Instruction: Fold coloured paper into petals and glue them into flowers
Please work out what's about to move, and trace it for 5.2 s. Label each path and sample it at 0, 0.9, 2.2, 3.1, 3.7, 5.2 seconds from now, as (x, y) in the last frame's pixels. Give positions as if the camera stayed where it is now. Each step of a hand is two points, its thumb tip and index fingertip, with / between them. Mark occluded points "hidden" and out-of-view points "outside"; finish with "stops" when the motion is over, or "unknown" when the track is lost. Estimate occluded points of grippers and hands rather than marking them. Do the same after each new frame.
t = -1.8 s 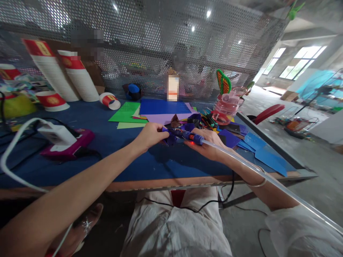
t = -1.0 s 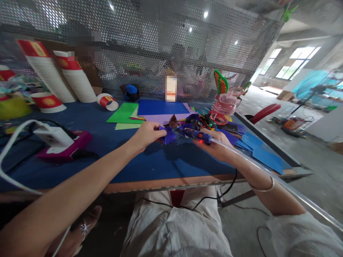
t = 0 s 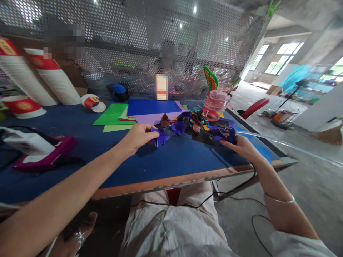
right hand: (219, 141)/(226, 145) (219, 140)/(222, 143) (223, 142)/(224, 139) (231, 147)/(234, 142) (174, 128)/(173, 132) (166, 135)/(166, 138)

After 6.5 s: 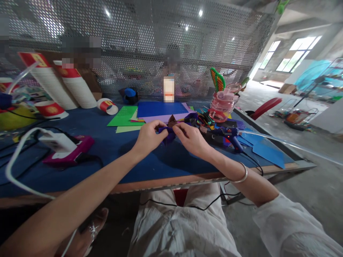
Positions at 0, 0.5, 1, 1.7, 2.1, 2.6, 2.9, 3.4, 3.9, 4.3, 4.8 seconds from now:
left hand: (166, 131)/(167, 130) (167, 132)/(166, 127) (174, 126)/(171, 129) (174, 135)/(170, 138) (168, 136)/(166, 140) (166, 136)/(166, 138) (167, 139)/(167, 141) (170, 139)/(173, 137) (170, 130)/(168, 131) (173, 129)/(169, 132) (162, 125)/(155, 136)
right hand: (173, 128)/(173, 132) (175, 134)/(178, 136) (180, 131)/(178, 130) (181, 133)/(180, 132) (179, 134)/(179, 134) (175, 135)/(173, 130) (174, 138)/(169, 135) (177, 137)/(172, 135) (177, 135)/(175, 132) stops

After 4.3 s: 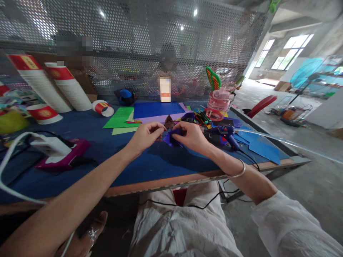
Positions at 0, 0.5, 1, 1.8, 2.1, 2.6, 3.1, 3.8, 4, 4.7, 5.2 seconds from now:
folded purple paper petal: (169, 138) (170, 139) (170, 139) (170, 138) (170, 138) (171, 140) (170, 138) (169, 131) (169, 135) (166, 143) (168, 140)
left hand: (169, 129)/(166, 132) (159, 126)/(151, 136) (162, 132)/(164, 128) (164, 124)/(158, 134) (169, 131)/(167, 130) (169, 138)/(168, 139) (167, 140)/(166, 142) (166, 135)/(165, 130) (170, 134)/(170, 129) (168, 138)/(169, 135) (171, 138)/(169, 135)
right hand: (173, 136)/(172, 132) (174, 136)/(172, 132) (174, 135)/(172, 132) (174, 136)/(172, 132) (174, 136)/(172, 133) (174, 139)/(171, 136) (173, 140)/(168, 137) (176, 134)/(171, 130) (175, 137)/(171, 133) (174, 134)/(171, 136) (183, 142)/(180, 137)

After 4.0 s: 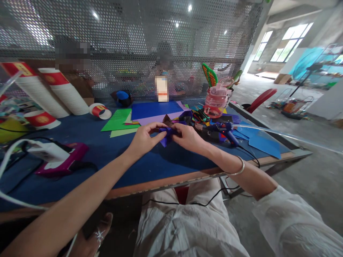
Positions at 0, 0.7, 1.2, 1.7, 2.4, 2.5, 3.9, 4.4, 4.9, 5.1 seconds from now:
blue hot glue gun: (225, 128) (225, 128) (225, 128) (225, 129) (217, 118) (198, 125) (185, 130) (186, 131) (195, 132) (223, 124)
folded purple paper petal: (167, 135) (165, 142) (166, 140) (164, 138) (163, 138) (163, 136) (161, 137) (161, 137) stops
left hand: (168, 133)/(168, 128) (166, 138)/(167, 135) (169, 137)/(167, 134) (167, 135)/(165, 134) (166, 135)/(166, 135) (164, 135)/(164, 134) (163, 136)/(162, 137) (161, 135)/(161, 136) (162, 133)/(162, 133) (161, 133)/(162, 133)
right hand: (174, 137)/(169, 133) (172, 133)/(169, 135) (181, 141)/(178, 136) (223, 135)/(228, 129) (208, 126)/(207, 128) (193, 131)/(192, 131) (182, 137)/(187, 136) (183, 138)/(187, 137) (191, 140)/(192, 137) (215, 131)/(215, 132)

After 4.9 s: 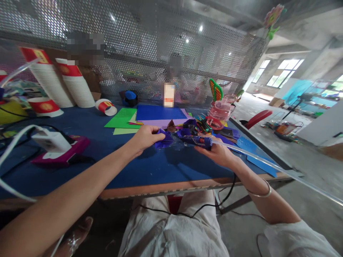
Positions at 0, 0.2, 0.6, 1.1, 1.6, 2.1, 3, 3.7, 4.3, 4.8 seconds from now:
blue hot glue gun: (200, 141) (226, 137) (254, 136) (252, 140) (255, 149) stops
folded purple paper petal: (165, 139) (163, 139) (164, 139) (163, 140) (165, 141) (165, 140) (165, 141) (167, 144) (168, 149) (168, 149)
left hand: (167, 137)/(167, 137) (166, 137)/(167, 137) (168, 137)/(167, 136) (167, 138)/(167, 136) (168, 139)/(167, 138) (168, 138)/(167, 137) (172, 138)/(168, 136) (170, 141)/(170, 141) (171, 147)/(173, 148) (171, 146)/(173, 146)
right hand: (194, 147)/(195, 144) (218, 142)/(217, 143) (244, 138)/(245, 144) (244, 142)/(249, 150) (256, 149)/(263, 148) (254, 150)/(257, 148) (174, 139)/(170, 131) (172, 138)/(175, 142) (172, 146)/(174, 147) (170, 144)/(174, 148)

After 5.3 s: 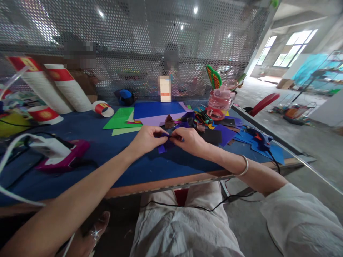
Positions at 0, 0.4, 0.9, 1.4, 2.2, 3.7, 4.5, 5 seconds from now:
folded purple paper petal: (166, 143) (166, 142) (167, 141) (167, 140) (166, 140) (170, 132) (165, 131) (166, 132)
left hand: (169, 139)/(170, 138) (168, 138)/(171, 138) (168, 137)/(170, 136) (166, 137)/(168, 136) (165, 136)/(167, 135) (174, 128)/(174, 133) (167, 126)/(167, 130) (167, 127)/(168, 129)
right hand: (172, 139)/(171, 141) (173, 139)/(172, 140) (173, 139)/(171, 139) (173, 138)/(170, 138) (173, 136)/(169, 137) (176, 131)/(175, 134) (201, 130)/(200, 132) (258, 137)/(264, 146)

